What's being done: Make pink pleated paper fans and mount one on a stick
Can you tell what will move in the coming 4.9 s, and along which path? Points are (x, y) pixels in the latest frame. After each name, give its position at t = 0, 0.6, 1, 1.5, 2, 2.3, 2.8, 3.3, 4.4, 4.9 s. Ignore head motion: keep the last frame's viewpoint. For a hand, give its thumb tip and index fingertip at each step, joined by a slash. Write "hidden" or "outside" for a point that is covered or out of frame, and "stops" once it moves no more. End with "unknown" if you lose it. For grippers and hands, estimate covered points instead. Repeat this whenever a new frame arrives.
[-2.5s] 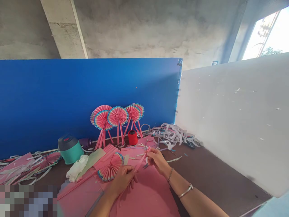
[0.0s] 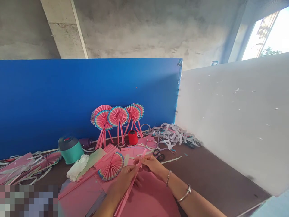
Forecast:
pink folded paper stick: (129, 189) (129, 189) (131, 187) (131, 185) (138, 167) (141, 162) (142, 160) (144, 157) (143, 150) (150, 150)
left hand: (140, 164)/(143, 172) (141, 166)/(144, 173) (142, 167)/(145, 174) (141, 167)/(144, 172) (141, 168)/(143, 174) (140, 168)/(142, 174) (140, 168)/(142, 174) (139, 169)/(140, 174) (136, 164)/(137, 167) (133, 160)/(136, 165)
right hand: (138, 158)/(136, 165) (140, 156)/(134, 160) (142, 152)/(135, 158) (141, 156)/(143, 166) (142, 153)/(144, 163) (143, 151)/(145, 162) (143, 151)/(146, 161) (144, 153)/(145, 160) (160, 138)/(156, 142) (155, 141)/(151, 142)

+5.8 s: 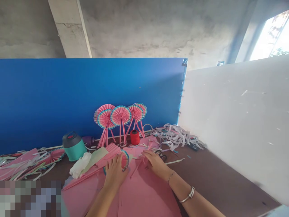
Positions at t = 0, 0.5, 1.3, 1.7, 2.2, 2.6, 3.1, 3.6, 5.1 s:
pink pleated fan with handle: (116, 163) (130, 165) (130, 167) (130, 168) (131, 170) (131, 169) (131, 170) (131, 170) (133, 161)
white tape strip: hidden (153, 150) (143, 143) (143, 145) (138, 153) (138, 153) (145, 151) (147, 159) (140, 155)
left hand: (125, 167)/(121, 154) (128, 182)/(137, 157) (137, 168)/(136, 153) (137, 167)/(139, 157) (127, 158)/(129, 161) (127, 159)/(129, 162) (121, 157)/(123, 158) (130, 160)/(132, 163) (128, 158)/(129, 152)
right hand: (150, 161)/(141, 154) (155, 152)/(154, 154) (144, 157)/(141, 156) (141, 159)/(139, 159) (143, 157)/(142, 161) (144, 157)/(142, 161) (152, 148)/(149, 153) (141, 161)/(139, 153) (141, 165)/(136, 153)

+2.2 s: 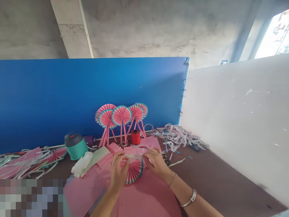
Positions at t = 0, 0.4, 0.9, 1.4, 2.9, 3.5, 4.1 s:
pink pleated fan with handle: (132, 169) (132, 169) (132, 170) (132, 169) (133, 160) (127, 152) (124, 142)
white tape strip: (139, 153) (139, 153) (146, 151) (148, 159) (141, 155) (143, 163) (131, 136)
left hand: (128, 158)/(130, 161) (128, 159)/(130, 161) (122, 156)/(123, 158) (131, 160)/(132, 163) (128, 157)/(130, 151) (129, 152)/(130, 148) (123, 140)/(128, 138)
right hand: (144, 157)/(142, 161) (145, 157)/(142, 161) (152, 148)/(150, 154) (142, 161)/(139, 153) (141, 165)/(137, 153) (142, 170)/(139, 161) (133, 139)/(133, 144)

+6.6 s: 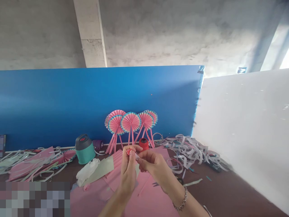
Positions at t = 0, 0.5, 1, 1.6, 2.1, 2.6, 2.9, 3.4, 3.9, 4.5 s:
pink pleated fan with handle: (132, 155) (132, 154) (133, 153) (134, 153) (135, 154) (139, 158) (139, 153) (142, 156) (146, 151) (145, 151)
white tape strip: (136, 156) (136, 156) (137, 155) (138, 156) (139, 157) (137, 155) (140, 153) (142, 156) (146, 150) (145, 151)
left hand: (132, 151)/(137, 152) (133, 149)/(137, 152) (133, 147)/(137, 149) (135, 149)/(140, 151) (136, 148)/(143, 152) (133, 147)/(136, 147) (139, 148)/(140, 148) (142, 149)/(144, 157) (136, 148)/(142, 147) (141, 150)/(141, 146)
right hand: (136, 156)/(138, 161) (135, 157)/(135, 159) (136, 156)/(138, 148) (137, 156)/(142, 151) (138, 157)/(143, 156) unknown

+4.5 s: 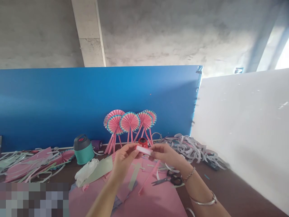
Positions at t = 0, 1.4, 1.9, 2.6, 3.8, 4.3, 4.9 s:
pink pleated fan with handle: (144, 151) (143, 156) (143, 156) (143, 157) (144, 156) (143, 157) (145, 162)
left hand: (140, 149)/(140, 145) (143, 160)/(145, 155) (143, 161)/(144, 156) (143, 161)/(145, 158) (142, 158)/(145, 155) (144, 160)/(145, 155) (146, 165)/(149, 160)
right hand: (149, 153)/(149, 153) (144, 155)/(145, 160) (144, 155)/(145, 161) (146, 157)/(147, 162) (143, 156)/(145, 160) (145, 156)/(147, 161) (146, 164)/(150, 165)

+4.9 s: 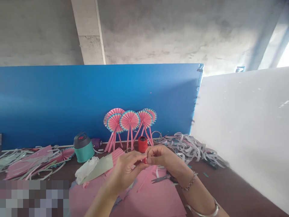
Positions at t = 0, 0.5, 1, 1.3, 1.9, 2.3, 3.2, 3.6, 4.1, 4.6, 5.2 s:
pink pleated fan with handle: (145, 160) (147, 162) (147, 162) (147, 162) (146, 161) (147, 161) (148, 164) stops
left hand: (146, 163)/(149, 159) (148, 165)/(150, 159) (148, 166)/(150, 160) (148, 167)/(150, 160) (147, 165)/(150, 158) (146, 165)/(150, 160) (148, 167)/(150, 165) stops
right hand: (145, 162)/(150, 164) (148, 163)/(151, 166) (148, 163)/(152, 166) (148, 162)/(151, 165) (147, 163)/(152, 166) (146, 164)/(149, 167) (148, 166)/(149, 170) (148, 166)/(149, 170) (148, 168)/(150, 172) stops

